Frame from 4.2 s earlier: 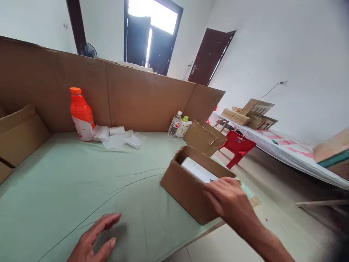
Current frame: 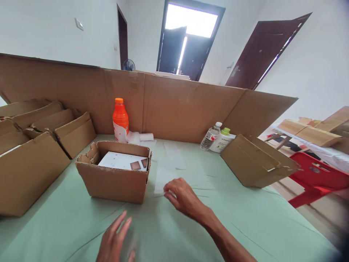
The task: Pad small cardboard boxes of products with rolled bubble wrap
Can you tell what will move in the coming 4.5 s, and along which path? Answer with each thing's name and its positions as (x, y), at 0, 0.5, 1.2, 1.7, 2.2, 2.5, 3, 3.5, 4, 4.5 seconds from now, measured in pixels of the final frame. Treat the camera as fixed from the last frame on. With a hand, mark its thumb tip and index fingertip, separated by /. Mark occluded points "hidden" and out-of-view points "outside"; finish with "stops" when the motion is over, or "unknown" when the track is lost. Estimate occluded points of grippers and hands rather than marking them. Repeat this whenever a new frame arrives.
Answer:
bubble wrap sheet: (166, 178) (164, 211) (162, 226) (161, 230) (164, 207) (165, 196) (164, 192) (163, 219) (158, 230) (151, 221)
small bubble wrap sheet: (174, 154) (174, 154) (161, 181) (160, 187) hidden hidden hidden hidden hidden hidden
left hand: (124, 243)/(129, 219) (145, 243)/(159, 235) (145, 241)/(158, 232) (146, 241)/(158, 235) (147, 237)/(158, 232) (154, 212)/(158, 215) (158, 216)/(162, 199) (154, 237)/(162, 228) (148, 257)/(159, 236) (139, 237)/(136, 215)
right hand: (166, 193)/(164, 194) (182, 178)/(176, 170) (165, 196)/(163, 200) (164, 204)/(163, 206) (157, 203)/(164, 216) (173, 199)/(172, 207) (172, 217)/(163, 211) (181, 240)/(174, 227) (172, 244)/(163, 236) (163, 234)/(156, 226)

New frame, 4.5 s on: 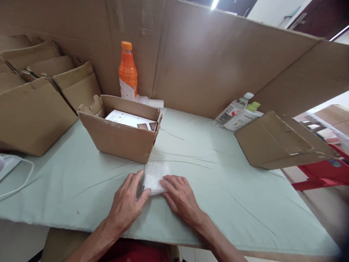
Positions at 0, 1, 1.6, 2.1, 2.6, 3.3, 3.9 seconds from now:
cardboard box with white product carton: (122, 130) (122, 130) (122, 130) (122, 130) (135, 133) (134, 132) (132, 131)
bubble wrap sheet: (156, 179) (149, 198) (151, 194) (153, 93) (109, 107) (104, 107) (102, 101)
left hand: (144, 189)/(143, 173) (145, 210)/(146, 188) (143, 197)/(144, 191) (94, 132)/(76, 118) (106, 137)/(98, 126) stops
right hand: (166, 191)/(160, 184) (153, 206)/(152, 205) (159, 196)/(157, 175) (155, 103)/(157, 90) (121, 103)/(116, 111) (109, 104)/(105, 107) (111, 94)/(110, 95)

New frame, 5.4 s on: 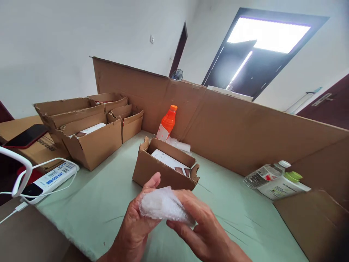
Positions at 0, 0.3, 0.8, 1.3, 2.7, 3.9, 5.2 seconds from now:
cardboard box with white product carton: (165, 169) (165, 169) (165, 172) (165, 170) (171, 171) (141, 137) (148, 134)
bubble wrap sheet: (164, 205) (180, 165) (153, 151) (153, 151) (155, 150) hidden hidden
left hand: (161, 211)/(158, 180) (146, 184)/(137, 160) (145, 169)/(140, 154) (143, 169)/(142, 155) (148, 169)/(146, 158) (142, 165)/(141, 150) (142, 204)/(146, 196)
right hand: (170, 221)/(164, 199) (180, 171)/(176, 168) (157, 149)/(156, 151) (158, 154)/(148, 150) (188, 192)/(188, 180) (147, 157)/(149, 145) (150, 238)/(147, 225)

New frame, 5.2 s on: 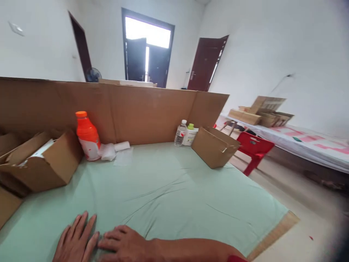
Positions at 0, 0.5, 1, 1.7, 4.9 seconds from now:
cardboard box with purple and white packs: (215, 147) (218, 148) (204, 156) (143, 199) hidden
right hand: outside/(101, 258) (206, 138)/(208, 138) (205, 153)/(204, 156) (177, 193)/(172, 197) (133, 152)/(134, 149)

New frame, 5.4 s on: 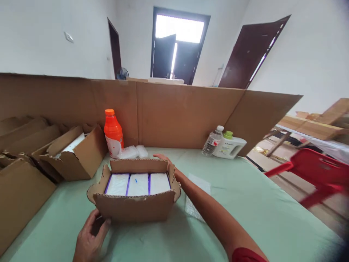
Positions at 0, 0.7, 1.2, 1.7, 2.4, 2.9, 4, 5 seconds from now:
cardboard box with purple and white packs: (136, 191) (134, 190) (132, 197) stops
bubble wrap sheet: (197, 196) (197, 196) (196, 200) outside outside (164, 255) (158, 224) (137, 175)
left hand: (108, 217)/(105, 211) (110, 220)/(107, 204) (96, 229)/(94, 213) outside outside/(114, 261) outside outside/(111, 256) (120, 180)/(115, 192)

